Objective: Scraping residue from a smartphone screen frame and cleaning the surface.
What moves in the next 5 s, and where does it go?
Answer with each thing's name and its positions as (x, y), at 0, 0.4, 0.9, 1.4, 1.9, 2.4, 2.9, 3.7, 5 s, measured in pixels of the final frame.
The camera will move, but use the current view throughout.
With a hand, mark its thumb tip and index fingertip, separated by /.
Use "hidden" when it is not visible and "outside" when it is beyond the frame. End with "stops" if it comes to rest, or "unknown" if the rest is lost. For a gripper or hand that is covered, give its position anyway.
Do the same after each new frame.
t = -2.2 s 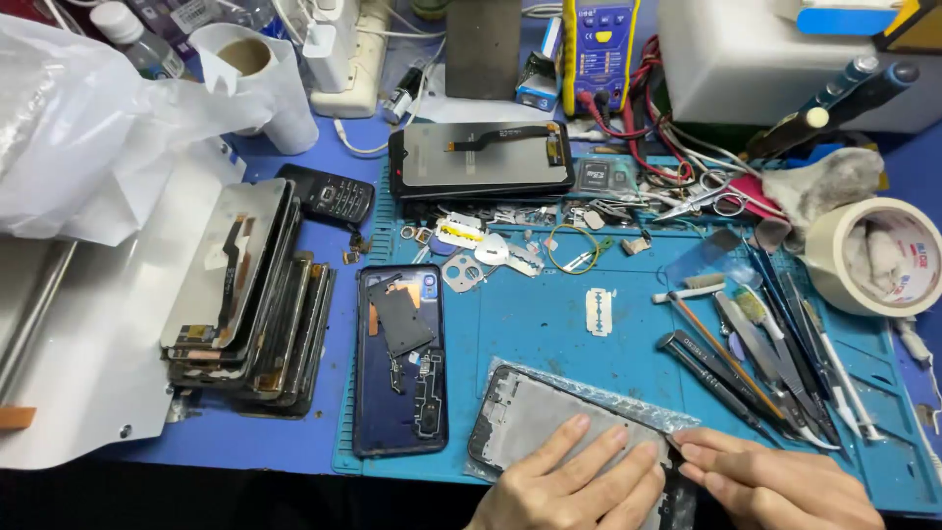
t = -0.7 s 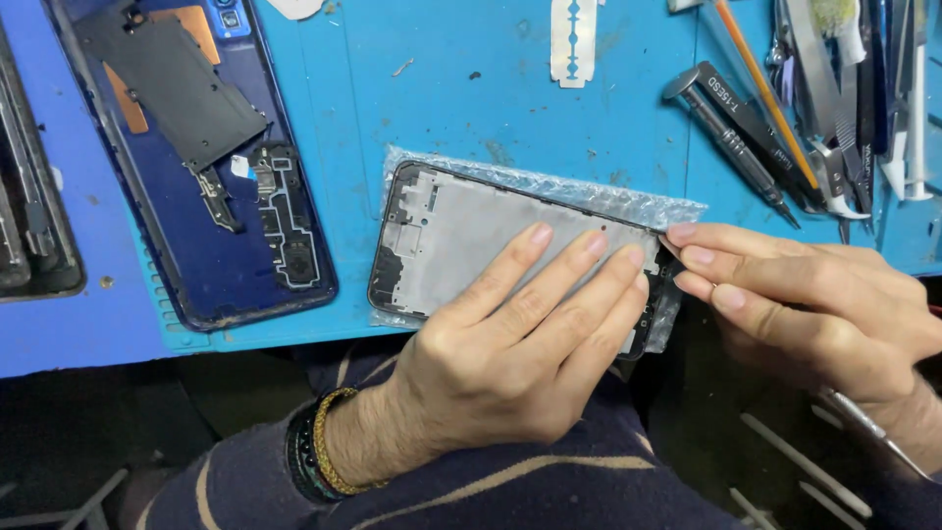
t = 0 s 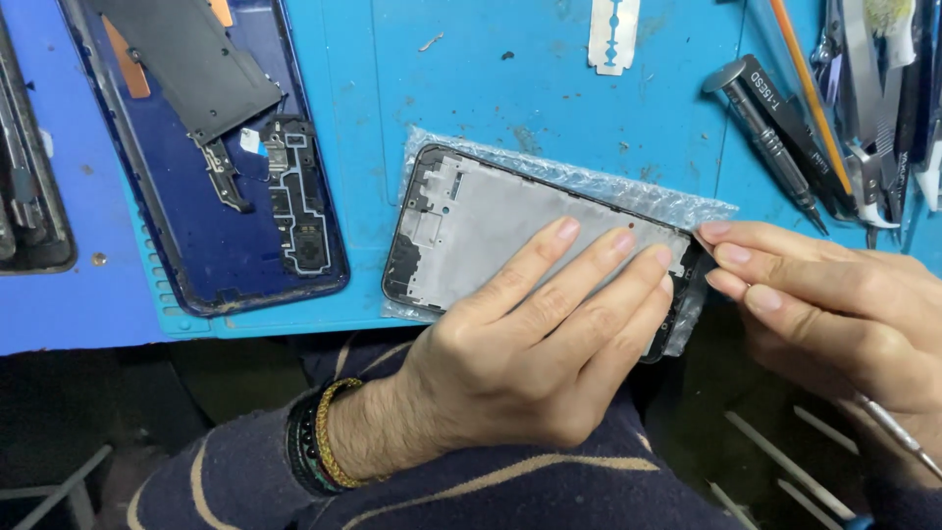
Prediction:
metal scraper knife with silver handle: (851, 392) (849, 395) (851, 381) (866, 390) (861, 393) (872, 392) stops
right hand: (735, 317)/(752, 281) (731, 324)/(753, 291) (744, 296)/(731, 251) (760, 275)/(727, 246) (763, 285)/(732, 261) (770, 275)/(739, 255) (771, 281)/(738, 253) (760, 274)/(733, 254) (772, 280)/(731, 254)

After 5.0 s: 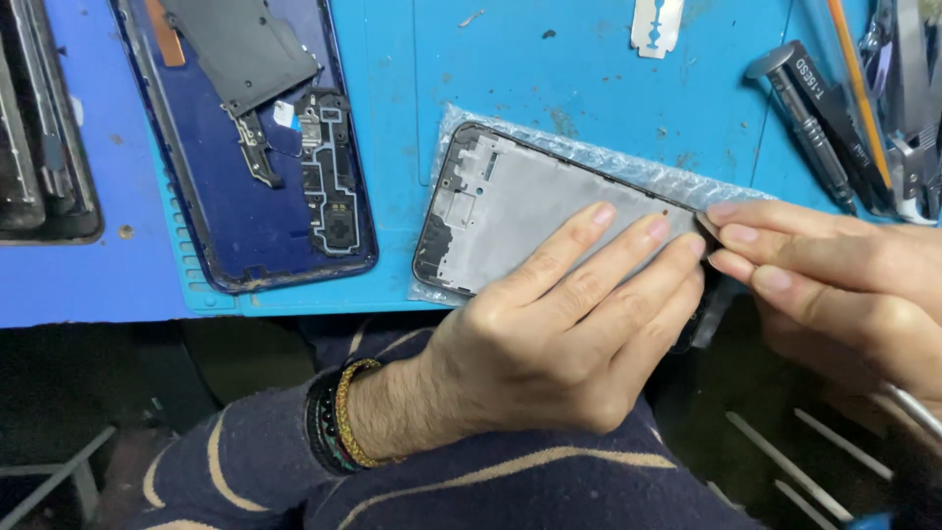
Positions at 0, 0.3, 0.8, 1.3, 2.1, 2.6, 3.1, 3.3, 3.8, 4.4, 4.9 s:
right hand: (782, 275)/(741, 249) (775, 275)/(752, 253) (790, 275)/(759, 253) (770, 279)/(756, 249) (777, 256)/(750, 229) (759, 276)/(747, 257) (783, 271)/(755, 251) (787, 267)/(751, 241) (768, 280)/(739, 242) (781, 284)/(750, 238) (755, 267)/(730, 228)

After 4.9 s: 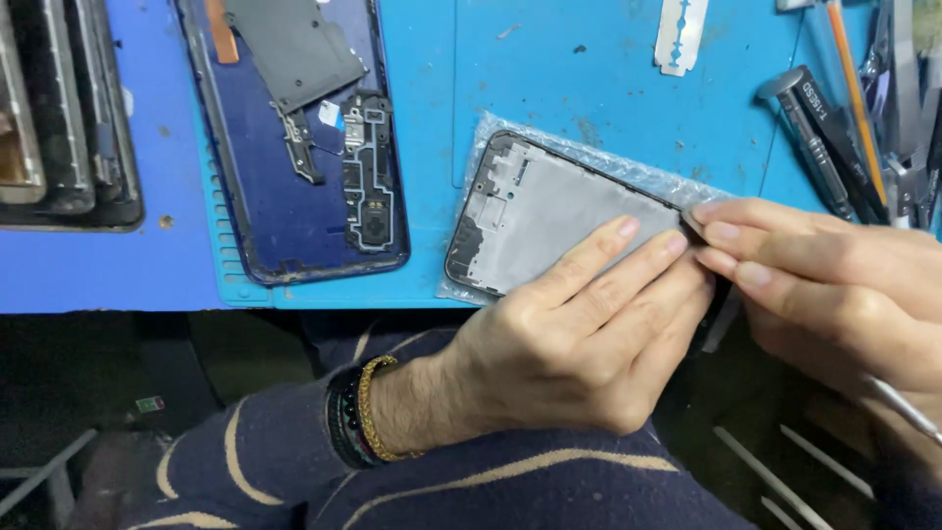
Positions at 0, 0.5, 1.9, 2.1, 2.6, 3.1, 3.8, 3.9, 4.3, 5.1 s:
metal scraper knife with silver handle: (868, 380) (858, 370) (859, 370) (845, 361) (846, 366) (830, 343) outside outside (936, 292) (896, 339)
left hand: (680, 325)/(695, 274) (679, 330)/(693, 275) (677, 333)/(688, 281) (673, 329)/(683, 278) (670, 332)/(680, 280) (671, 329)/(682, 287) (686, 324)/(728, 278) (690, 316)/(738, 275) (699, 311)/(731, 265) (689, 313)/(720, 266)
right hand: (759, 278)/(736, 240) (739, 296)/(748, 271) (703, 270)/(720, 244) (701, 274)/(713, 252) (706, 287)/(716, 259) (743, 261)/(745, 231) (867, 236)/(927, 234) (848, 237)/(915, 237) (826, 244)/(879, 248) (782, 253)/(798, 284)

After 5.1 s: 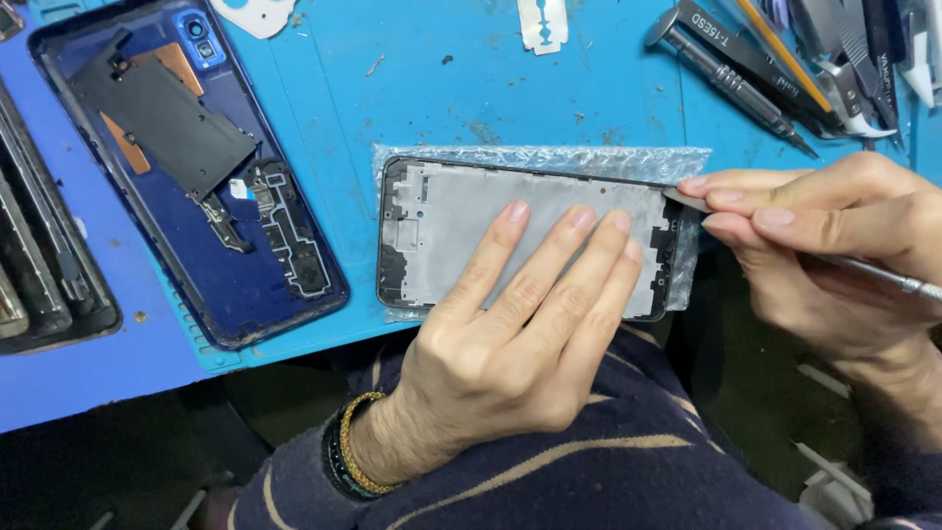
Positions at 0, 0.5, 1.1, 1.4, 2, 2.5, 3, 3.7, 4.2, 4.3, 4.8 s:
metal scraper knife with silver handle: (861, 266) (856, 262) (800, 229) (779, 223) (766, 208) (802, 214) (781, 185) (805, 185) (790, 181) (806, 185) (822, 196)
left hand: (604, 297)/(625, 241) (601, 297)/(617, 245) (595, 309)/(614, 255) (589, 320)/(609, 260) (593, 321)/(611, 261) (590, 322)/(604, 270) stops
right hand: (722, 200)/(747, 228) (711, 206)/(757, 216) (669, 199)/(699, 188) (650, 200)/(679, 189) (648, 187)/(693, 175) (657, 189)/(705, 176) (643, 178)/(689, 173) (669, 167)/(716, 165) (650, 172)/(699, 180) (653, 169)/(680, 190) (688, 175)/(731, 169)

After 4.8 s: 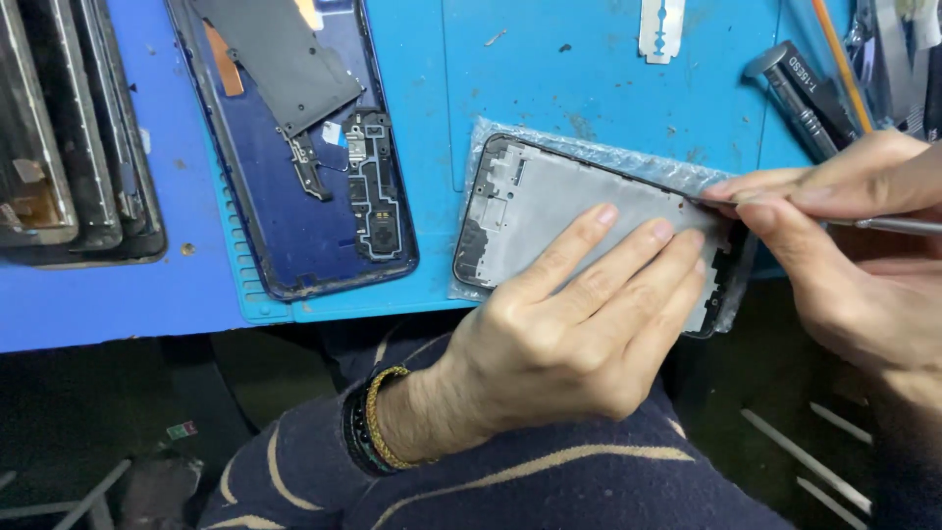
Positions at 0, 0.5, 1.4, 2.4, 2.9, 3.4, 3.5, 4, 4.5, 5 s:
metal scraper knife with silver handle: (890, 224) (830, 193) (860, 333) (847, 331) (862, 350) (843, 357) (805, 339) (811, 343) (845, 357) (891, 327)
left hand: (675, 310)/(690, 262) (675, 315)/(694, 258) (674, 311)/(690, 264) (668, 319)/(686, 262) (668, 319)/(682, 270) (657, 328)/(668, 279) (652, 328)/(662, 275) (648, 328)/(661, 273) (650, 330)/(656, 279) (657, 332)/(669, 276)
right hand: (762, 194)/(809, 191) (695, 166)/(755, 170) (729, 237)/(764, 247) (707, 220)/(760, 232) (693, 248)/(722, 243) (681, 231)/(708, 241) (664, 230)/(688, 235) (667, 228)/(697, 241) (689, 236)/(711, 243) (742, 220)/(757, 231)

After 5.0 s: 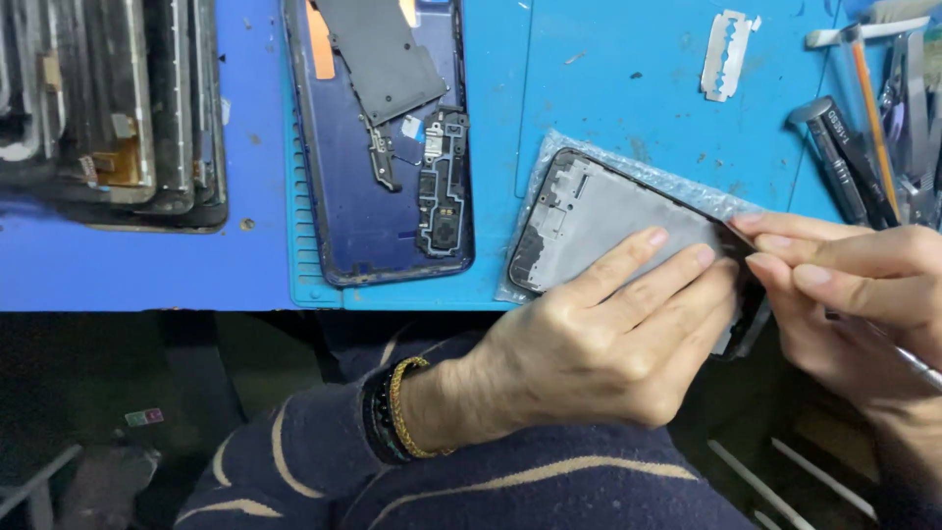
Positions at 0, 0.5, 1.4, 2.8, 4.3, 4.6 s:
metal scraper knife with silver handle: (898, 350) (899, 368) (887, 368) (863, 386) (852, 339) (853, 345)
left hand: (700, 334)/(714, 283) (688, 343)/(716, 282) (685, 325)/(711, 277) (674, 337)/(694, 278) stops
right hand: (764, 244)/(781, 254) (767, 260)/(804, 281) (758, 265)/(793, 281) (720, 262)/(733, 259) (718, 239)/(751, 248) (717, 244)/(741, 254)

